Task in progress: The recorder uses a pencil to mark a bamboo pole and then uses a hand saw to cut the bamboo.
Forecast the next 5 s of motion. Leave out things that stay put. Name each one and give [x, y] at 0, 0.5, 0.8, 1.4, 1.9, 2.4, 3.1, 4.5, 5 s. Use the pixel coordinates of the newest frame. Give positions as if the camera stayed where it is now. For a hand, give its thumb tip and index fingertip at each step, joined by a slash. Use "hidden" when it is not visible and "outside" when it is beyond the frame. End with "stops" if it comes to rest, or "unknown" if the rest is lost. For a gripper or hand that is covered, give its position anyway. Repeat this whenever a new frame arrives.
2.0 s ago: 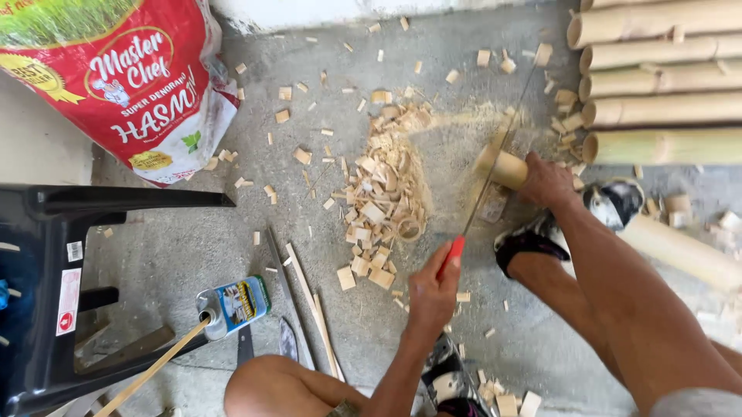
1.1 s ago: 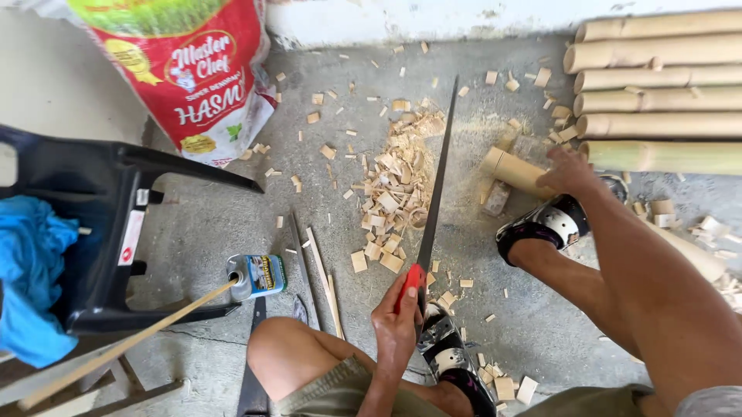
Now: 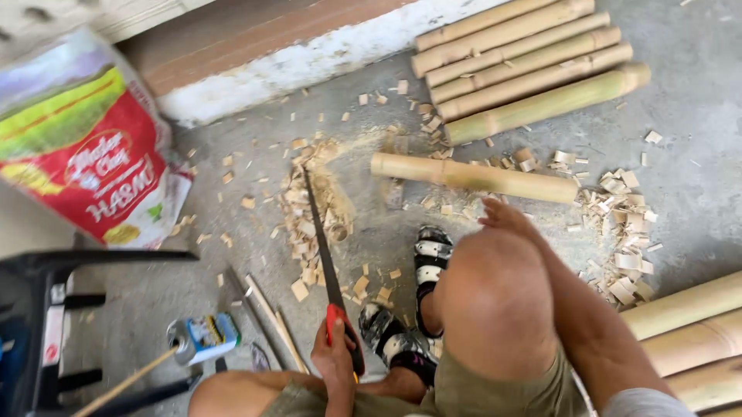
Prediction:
red-handled hand saw: [328, 269] [325, 269] [326, 271] [328, 278] [326, 271] [349, 244] [371, 235] [379, 254] [378, 248]
bamboo pole: [475, 177] [490, 183] [550, 141] [570, 158] [409, 160] [442, 189] [439, 195] [438, 185] [443, 189]
left hand: [336, 321]/[337, 317] [341, 339]/[336, 332] [342, 341]/[335, 333] [342, 336]/[339, 328] [336, 343]/[327, 330] [341, 341]/[328, 323] [354, 335]/[344, 320] [352, 354]/[345, 341] [355, 339]/[352, 327]
right hand: [490, 201]/[495, 202] [522, 168]/[514, 181] [595, 117]/[628, 117] [548, 136]/[598, 92] [460, 173]/[464, 130] [444, 206]/[440, 181] [435, 207]/[434, 186] [405, 188]/[429, 186] [404, 191]/[429, 188]

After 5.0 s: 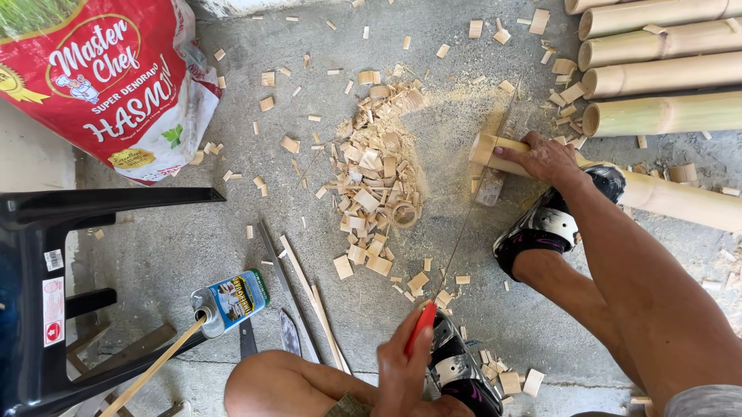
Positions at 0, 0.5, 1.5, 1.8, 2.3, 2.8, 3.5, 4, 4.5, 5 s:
red-handled hand saw: [464, 226] [474, 205] [491, 156] [482, 177] [481, 178] [473, 193] [458, 220] [470, 201] [475, 185] [482, 162]
left hand: [427, 327]/[421, 309] [444, 301]/[438, 285] [462, 247]/[453, 234] [450, 276]/[441, 260] [447, 281]/[441, 264] [443, 283]/[437, 268] [424, 317]/[418, 303] [438, 289]/[442, 284] [437, 288]/[436, 279] [457, 241]/[450, 229]
right hand: [495, 153]/[522, 150] [496, 154]/[522, 150] [497, 163]/[525, 148] [513, 167]/[530, 149] [529, 164]/[532, 152] [527, 169]/[531, 150] [524, 167]/[530, 151] [527, 166]/[532, 152] [521, 173]/[531, 154] [506, 177]/[527, 156]

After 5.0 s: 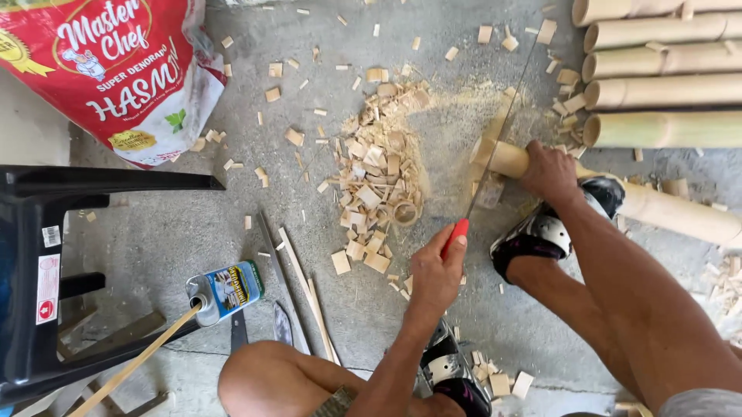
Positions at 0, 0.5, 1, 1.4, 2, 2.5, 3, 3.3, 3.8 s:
red-handled hand saw: [490, 159] [462, 225] [470, 205] [458, 230] [479, 179] [491, 149] [474, 177] [458, 227] [460, 230]
left hand: [462, 237]/[454, 225] [434, 313]/[431, 297] [437, 297]/[435, 281] [425, 321]/[424, 302] [449, 272]/[449, 264] [462, 236]/[461, 226] [441, 272]/[443, 260] [428, 316]/[428, 298] [422, 322]/[422, 305]
right hand: [511, 177]/[533, 156] [523, 168]/[532, 153] [525, 163]/[533, 150] [525, 169]/[534, 152] [520, 165]/[530, 151] [522, 176]/[533, 149] stops

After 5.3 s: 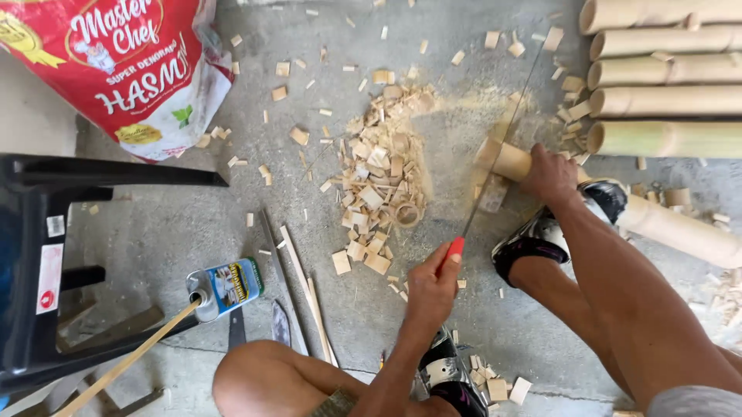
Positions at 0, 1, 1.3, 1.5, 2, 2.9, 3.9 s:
red-handled hand saw: [492, 169] [490, 170] [471, 223] [487, 180] [470, 246] [477, 221] [469, 207]
left hand: [455, 259]/[458, 254] [458, 263]/[458, 253] [437, 320]/[436, 304] [455, 272]/[460, 265] [447, 343]/[443, 322] [453, 311]/[441, 289] [427, 312]/[416, 289]

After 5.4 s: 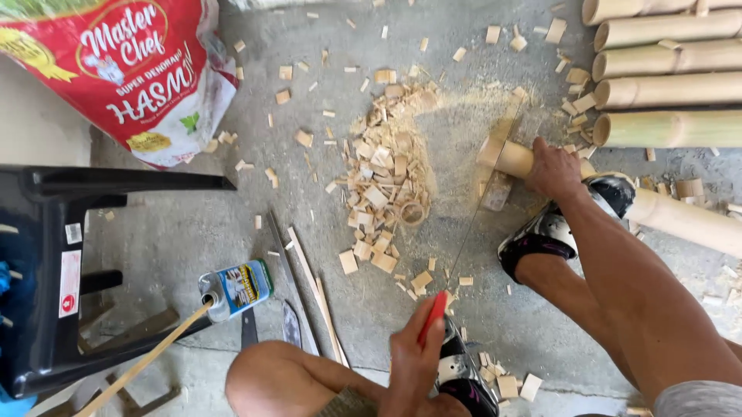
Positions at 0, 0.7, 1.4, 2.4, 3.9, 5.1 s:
red-handled hand saw: [471, 226] [478, 194] [451, 225] [470, 223] [493, 171] [486, 177]
bamboo pole: [623, 203] [622, 198] [621, 187] [622, 193] [621, 197] [626, 191]
left hand: [438, 317]/[428, 296] [456, 291]/[446, 270] [427, 320]/[415, 296] [441, 324]/[431, 301] [471, 254]/[461, 233] [457, 274]/[448, 255]
right hand: [534, 177]/[538, 155] [529, 179]/[537, 149] [507, 186]/[533, 146] [499, 158]/[526, 157] [505, 176]/[529, 156] [529, 180]/[539, 152]

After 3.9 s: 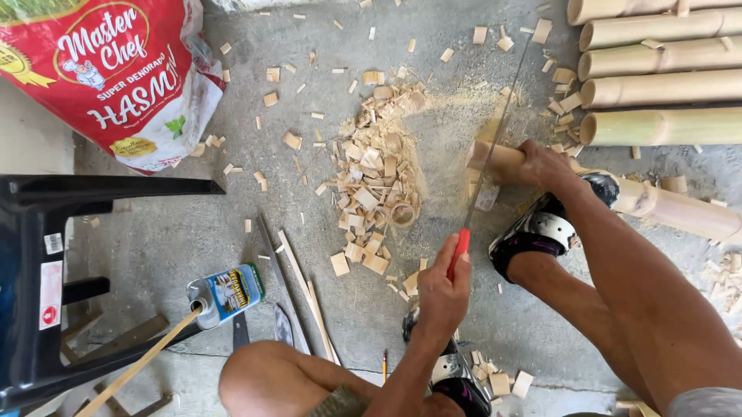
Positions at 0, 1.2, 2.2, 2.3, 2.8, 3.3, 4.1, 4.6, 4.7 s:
red-handled hand saw: [485, 170] [478, 177] [461, 225] [461, 231] [457, 235] [457, 234] [473, 190] [472, 200] [457, 230]
left hand: [463, 254]/[453, 232] [448, 275]/[440, 255] [429, 322]/[426, 300] [431, 329]/[428, 306] [432, 323]/[426, 302] [428, 323]/[423, 300] [438, 285]/[433, 266] [442, 287]/[435, 268] [423, 330]/[418, 308]
right hand: [497, 174]/[521, 154] [522, 177]/[531, 150] [524, 172]/[534, 149] [524, 174]/[533, 150] [525, 173]/[533, 154] [524, 170]/[534, 151] [523, 169]/[532, 151] [531, 170]/[535, 152] [530, 171]/[533, 153]

